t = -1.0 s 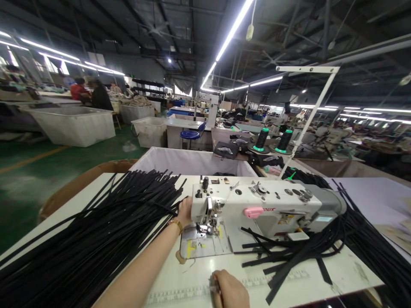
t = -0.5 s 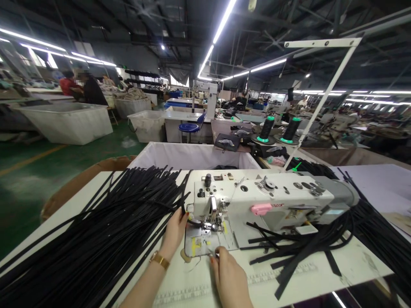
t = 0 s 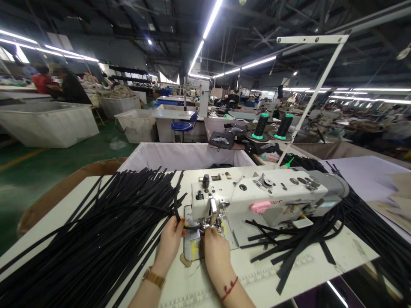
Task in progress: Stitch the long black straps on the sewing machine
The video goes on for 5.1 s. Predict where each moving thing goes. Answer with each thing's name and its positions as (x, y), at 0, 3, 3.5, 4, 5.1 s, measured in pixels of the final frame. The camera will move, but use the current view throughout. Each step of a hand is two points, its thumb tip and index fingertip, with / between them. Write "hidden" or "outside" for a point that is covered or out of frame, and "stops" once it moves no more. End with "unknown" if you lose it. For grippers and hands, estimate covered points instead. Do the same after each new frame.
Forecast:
small thread snips: (204, 229) hidden hidden outside outside
long black strap: (177, 208) (187, 196) stops

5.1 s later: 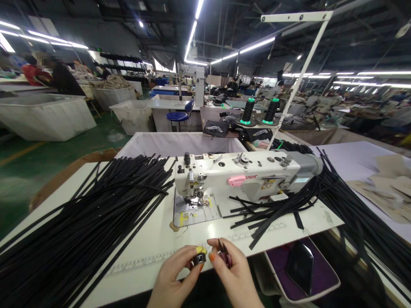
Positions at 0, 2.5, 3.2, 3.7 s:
small silver bobbin: hidden outside (298, 304) outside
left hand: (199, 265)/(201, 252) outside outside/(299, 296) outside/(291, 296)
right hand: (211, 253)/(208, 245) outside unknown

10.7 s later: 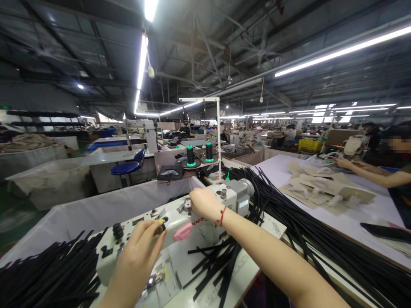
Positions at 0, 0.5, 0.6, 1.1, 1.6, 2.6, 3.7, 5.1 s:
metal bobbin case: (160, 228) (169, 218) (161, 229) (174, 214) (170, 223) (184, 223) (187, 235) (184, 239)
left hand: (166, 231)/(169, 222) (168, 230)/(170, 222) (167, 231)/(170, 223) (172, 228)/(174, 221) (174, 227)/(177, 220) (187, 220)/(189, 225) (188, 241)/(195, 233) (187, 242)/(188, 238)
right hand: (190, 200)/(190, 201) (189, 199)/(190, 199) (190, 201)/(191, 201) (189, 199)/(190, 199) (187, 201)/(189, 200) (198, 200)/(200, 200) (190, 195)/(191, 197) unknown

